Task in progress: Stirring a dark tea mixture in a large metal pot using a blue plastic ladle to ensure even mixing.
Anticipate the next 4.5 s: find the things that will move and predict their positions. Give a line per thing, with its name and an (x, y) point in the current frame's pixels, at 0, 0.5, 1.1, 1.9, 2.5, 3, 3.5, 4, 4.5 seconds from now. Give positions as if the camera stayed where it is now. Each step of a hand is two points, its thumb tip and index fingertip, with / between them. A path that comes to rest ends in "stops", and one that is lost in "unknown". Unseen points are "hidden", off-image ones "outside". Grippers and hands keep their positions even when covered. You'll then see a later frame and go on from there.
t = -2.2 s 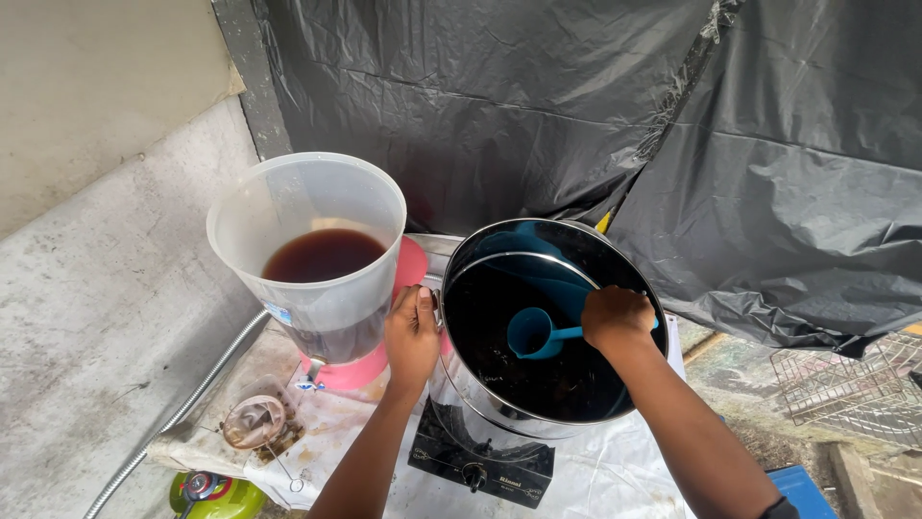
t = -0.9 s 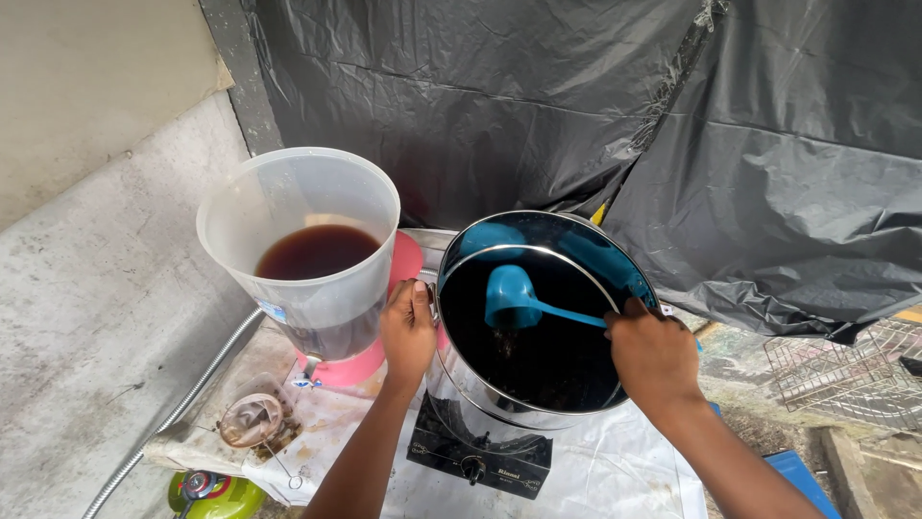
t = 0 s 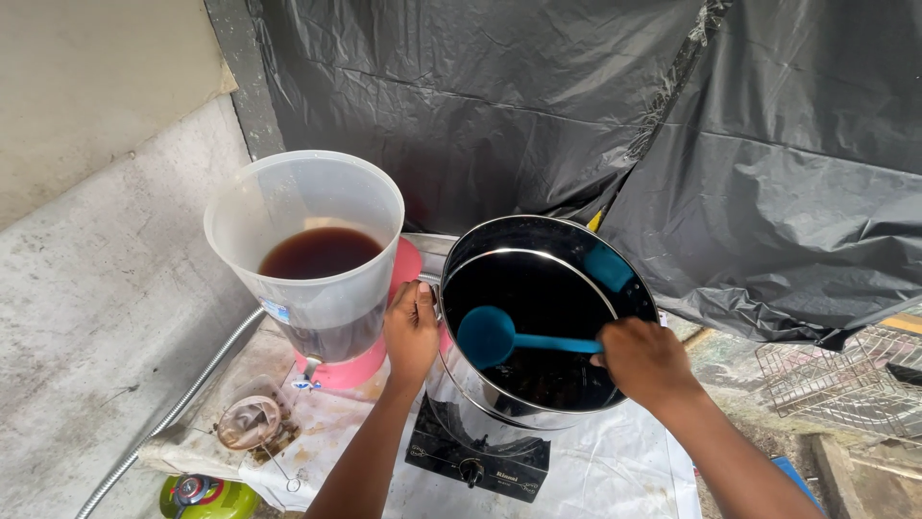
blue plastic ladle: (513, 340) (496, 326) (565, 339) (496, 353) (557, 338) (528, 379) (505, 331) (566, 345) (535, 383)
right hand: (597, 360)/(611, 363) (557, 336)/(573, 342) (618, 346)/(623, 354) (570, 356)/(574, 352) (623, 341)/(628, 350) (598, 374)/(602, 371) (574, 344)/(587, 346) (627, 356)/(627, 363) (601, 375)/(605, 376)

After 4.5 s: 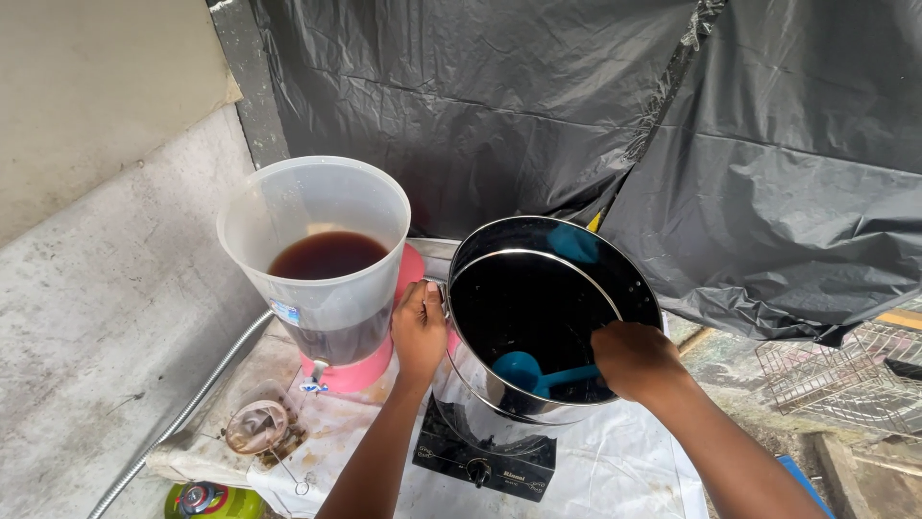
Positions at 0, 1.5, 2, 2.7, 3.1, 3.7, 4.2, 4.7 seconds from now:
blue plastic ladle: (542, 381) (510, 367) (520, 321) (541, 357) (510, 332) (548, 311) (552, 301) (550, 292)
left hand: (430, 286)/(436, 305) (428, 284)/(435, 308) (428, 285)/(437, 309) (424, 285)/(435, 312) (425, 283)/(435, 312) (423, 283)/(428, 310) (428, 284)/(437, 297) (434, 356)/(429, 324)
right hand: (607, 370)/(610, 372) (592, 363)/(584, 370) (594, 342)/(593, 353) (620, 360)/(615, 377) (580, 340)/(579, 341) (643, 335)/(614, 310) (684, 325)/(645, 313) (663, 317)/(657, 308)

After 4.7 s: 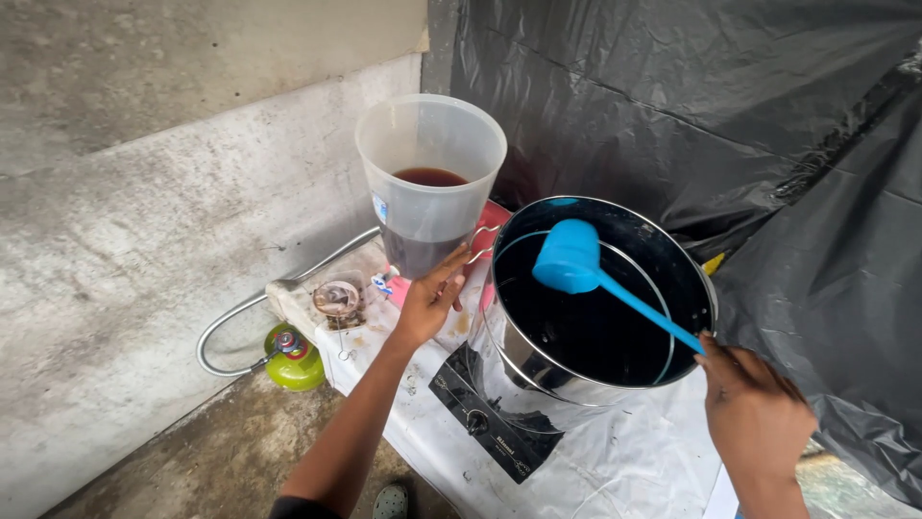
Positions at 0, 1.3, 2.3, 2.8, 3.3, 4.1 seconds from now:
blue plastic ladle: (598, 277) (739, 295) (676, 329) (574, 192) (624, 238) (412, 155)
small mesh strainer with wire handle: (337, 303) (337, 303) (302, 281) (269, 254) (286, 288) (286, 288)
left hand: (461, 277)/(472, 254) (359, 358)/(343, 353) (315, 330)/(322, 335) (291, 318)/(304, 307) (328, 347)/(326, 342) (340, 189)/(347, 154)
right hand: (709, 350)/(705, 338) (714, 474)/(707, 451) (682, 438)/(679, 467) (561, 357)/(565, 318) (596, 376)/(599, 345) (423, 250)/(426, 232)

